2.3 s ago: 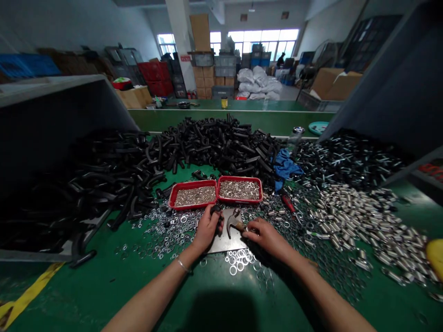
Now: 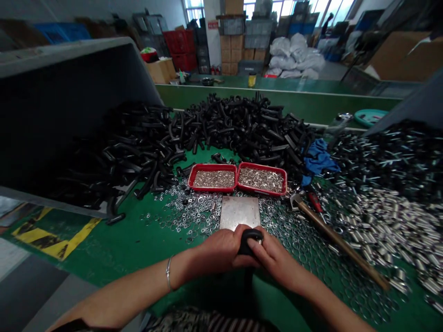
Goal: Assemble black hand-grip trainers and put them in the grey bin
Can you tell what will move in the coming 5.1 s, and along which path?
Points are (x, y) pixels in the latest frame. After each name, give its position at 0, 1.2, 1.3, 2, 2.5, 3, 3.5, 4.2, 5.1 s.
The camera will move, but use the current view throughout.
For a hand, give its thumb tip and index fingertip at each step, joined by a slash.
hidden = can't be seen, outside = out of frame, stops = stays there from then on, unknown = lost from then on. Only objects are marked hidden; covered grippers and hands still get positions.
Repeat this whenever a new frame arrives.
claw hammer with wooden handle: (337, 238) (337, 238) (337, 238) (337, 238) (337, 238) (337, 238) (338, 236) (296, 241) (300, 265)
black hooked grip handle: (246, 242) (233, 217) (233, 217) (236, 215) (237, 215) (241, 214) (240, 213) (240, 213) (247, 226)
black T-shaped grip handle: (250, 269) (238, 230) (238, 230) (237, 231) (238, 231) (240, 230) (245, 227) (246, 228) (232, 232)
right hand: (249, 239)/(244, 238) (258, 178)/(258, 179) (259, 177)/(259, 178) (263, 208)/(262, 207) (254, 206)/(256, 210) (251, 208)/(253, 209) (306, 214)/(308, 206) (274, 222)/(272, 227) (309, 219)/(310, 222)

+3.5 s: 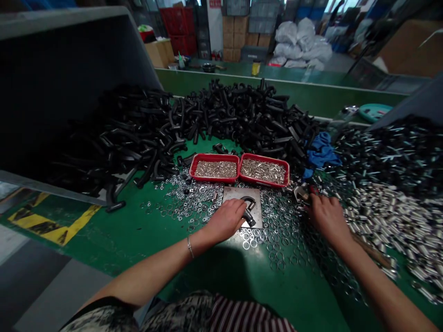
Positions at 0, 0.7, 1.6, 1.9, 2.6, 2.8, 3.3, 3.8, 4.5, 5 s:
claw hammer with wooden handle: (339, 226) (299, 229) (295, 253) stops
red-handled screwdriver: (315, 194) (315, 194) (315, 194) (316, 196) (258, 189) (259, 189) (252, 192) (261, 189) (253, 194) (248, 189)
black hooked grip handle: (242, 203) (242, 203) (249, 216) (248, 214) (250, 217) (249, 216) (249, 216) (249, 216) (250, 217) (252, 221)
black T-shaped grip handle: (246, 217) (247, 218) (234, 221) (235, 219) (237, 215) stops
left hand: (245, 219)/(249, 206) (245, 219)/(249, 206) (236, 207)/(234, 195) (240, 217)/(241, 199) (240, 214)/(237, 202) (240, 214)/(237, 202) (241, 214)/(237, 202) (241, 214)/(238, 203) (242, 218)/(232, 206) (238, 222)/(235, 219)
right hand: (308, 206)/(310, 198) (278, 212)/(275, 217) (311, 210)/(312, 213) (315, 198)/(320, 203) (251, 190)/(254, 192) (253, 190)/(256, 192) (243, 196)/(248, 196) (257, 188)/(258, 190) (247, 197)/(252, 197) (243, 194)/(247, 193)

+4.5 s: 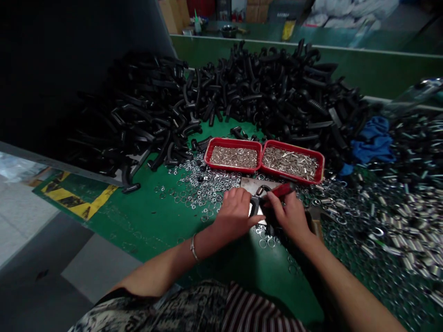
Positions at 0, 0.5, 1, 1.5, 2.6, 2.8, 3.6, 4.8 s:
red-handled screwdriver: (279, 192) (276, 186) (327, 197) (302, 196) (319, 183) (310, 189) (297, 194) (297, 194)
black hooked grip handle: (269, 214) (271, 219) (272, 215) (274, 219) (277, 218) (277, 217) (219, 192) (266, 215)
black T-shaped grip handle: (254, 208) (255, 207) (256, 208) (262, 210) (263, 209) (262, 209) (228, 212) (251, 213)
left hand: (262, 216)/(250, 201) (257, 219)/(252, 216) (260, 223)/(250, 217) (269, 219)/(268, 202) (270, 217)/(266, 201) (270, 215)/(265, 201) (236, 204)/(249, 204) (226, 155)/(226, 155)
right hand: (270, 194)/(275, 193) (268, 192)/(272, 190) (315, 195)/(312, 194) (290, 195)/(291, 195) (311, 182)/(301, 185) (302, 187)/(298, 191) (258, 234)/(257, 209) (245, 158)/(246, 160)

